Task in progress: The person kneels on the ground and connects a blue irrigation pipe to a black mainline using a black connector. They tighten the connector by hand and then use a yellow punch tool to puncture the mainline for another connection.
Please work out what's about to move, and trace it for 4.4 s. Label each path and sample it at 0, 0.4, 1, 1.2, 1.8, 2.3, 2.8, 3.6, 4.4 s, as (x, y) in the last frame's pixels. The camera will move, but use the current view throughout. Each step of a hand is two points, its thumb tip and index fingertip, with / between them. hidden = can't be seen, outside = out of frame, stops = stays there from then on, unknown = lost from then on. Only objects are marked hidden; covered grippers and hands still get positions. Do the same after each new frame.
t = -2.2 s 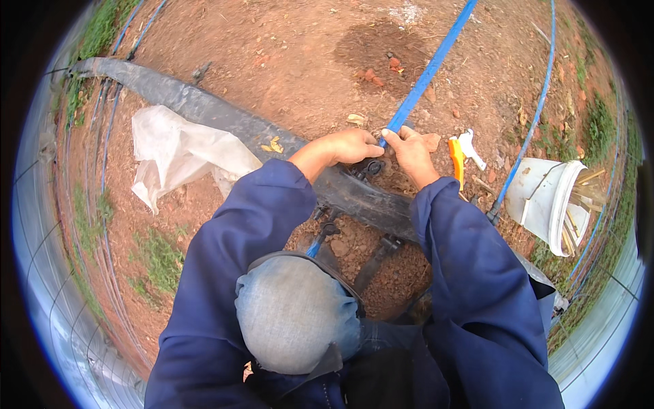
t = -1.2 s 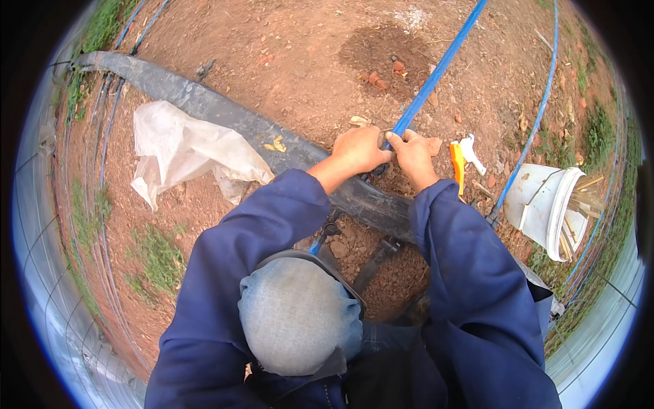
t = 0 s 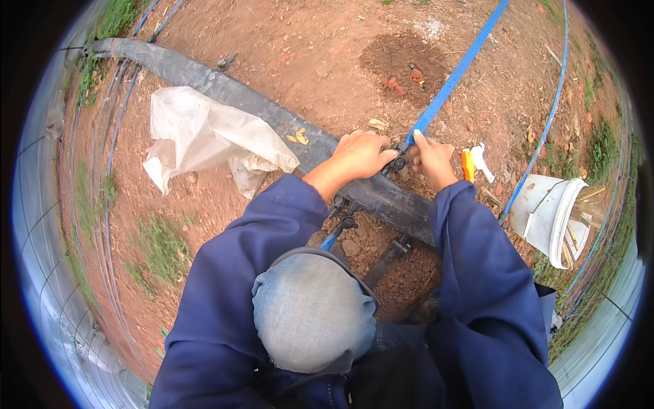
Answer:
blue flat irrigation pipe: (458, 72) (458, 89) stops
black mainline hose: (366, 190) (376, 193) (374, 192) (379, 194) (374, 186) (360, 181) (383, 183) stops
left hand: (392, 151)/(383, 151) (373, 159)/(366, 159) (367, 180)/(352, 159) (363, 174)/(347, 155) (347, 160)/(339, 151) (341, 230)/(330, 225) (347, 231)/(333, 216) (325, 244)/(319, 232) (377, 224)/(370, 217)
right hand: (411, 133)/(408, 151) (385, 163)/(406, 165) (390, 191)/(401, 194) (393, 190)/(405, 189) (422, 206)/(431, 203) (420, 204)/(432, 198) (387, 206)/(399, 202) (336, 215)/(340, 234) (427, 249)/(423, 256)

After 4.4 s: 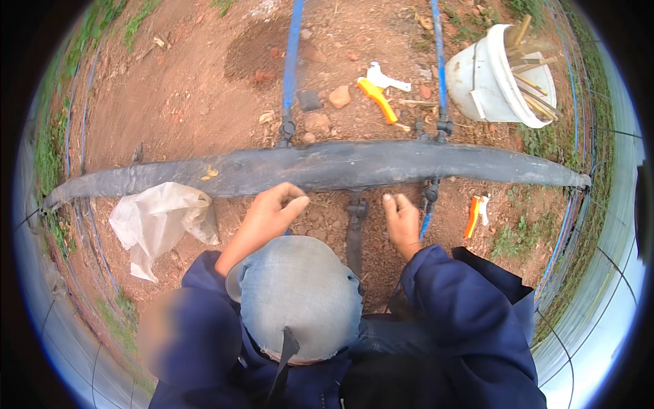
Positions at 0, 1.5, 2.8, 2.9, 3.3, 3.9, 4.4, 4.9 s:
orange punch tool with white wrench: (476, 214) (400, 207) (371, 209) (372, 209) (375, 205) (378, 190) (375, 192) (373, 195)
black valve connector with black hose: (357, 211) (357, 211) (355, 204) (355, 205) (353, 205) (355, 198) stops
left hand: (306, 205)/(301, 202) (340, 178)/(349, 185) (352, 180)/(344, 202) (355, 179)/(347, 199) (357, 178)/(352, 195) (358, 167)/(355, 185) (347, 173)/(348, 188) (354, 173)/(349, 191)
right hand: (386, 195)/(390, 203) (401, 214)/(379, 196) (361, 216)/(356, 209) (361, 217)/(357, 208) (359, 212)/(363, 208) (365, 203)/(365, 201) (361, 206)/(361, 204) (362, 209)/(358, 204)

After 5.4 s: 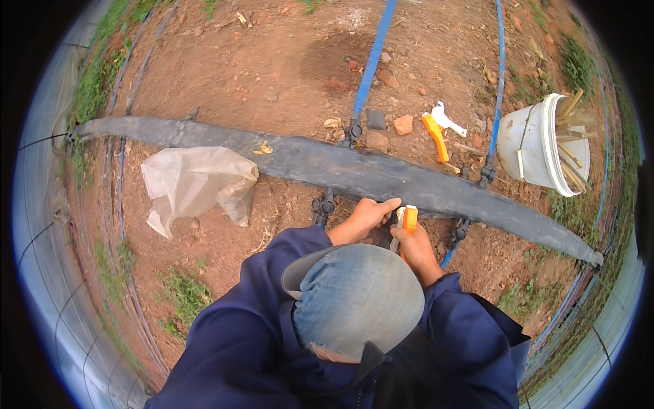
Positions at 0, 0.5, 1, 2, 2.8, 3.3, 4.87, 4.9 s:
orange punch tool with white wrench: (408, 221) (407, 217) (407, 220) (405, 224) (409, 218) (406, 218) (482, 257) (482, 257)
left hand: (399, 200)/(390, 215) (399, 200)/(393, 218) (394, 199)/(387, 216) (395, 200)/(394, 211) (401, 201)/(397, 216) (391, 194)/(379, 212) (377, 232)/(376, 225) (377, 232)/(376, 225)
right hand: (392, 229)/(394, 225) (396, 224)/(393, 222) (392, 226)/(391, 222) (387, 233)/(389, 222) (394, 229)/(395, 224) (393, 223)/(396, 223) (405, 244)/(414, 236) (398, 242)/(410, 236)

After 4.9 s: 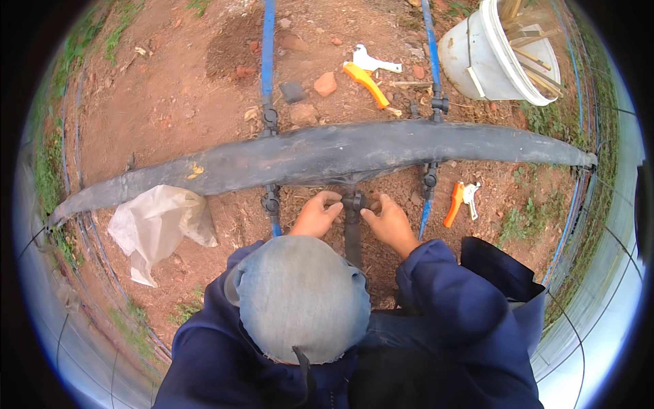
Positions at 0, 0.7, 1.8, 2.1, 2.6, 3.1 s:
left hand: (340, 205)/(339, 197) (351, 196)/(347, 193) (353, 189)/(353, 197) (353, 190)/(353, 197) (351, 194)/(351, 194) (354, 196)/(354, 198)
right hand: (366, 209)/(377, 198) (341, 228)/(350, 227) (340, 220)/(338, 224) (338, 222)/(337, 224) (340, 225)/(341, 224) (373, 215)/(375, 211)

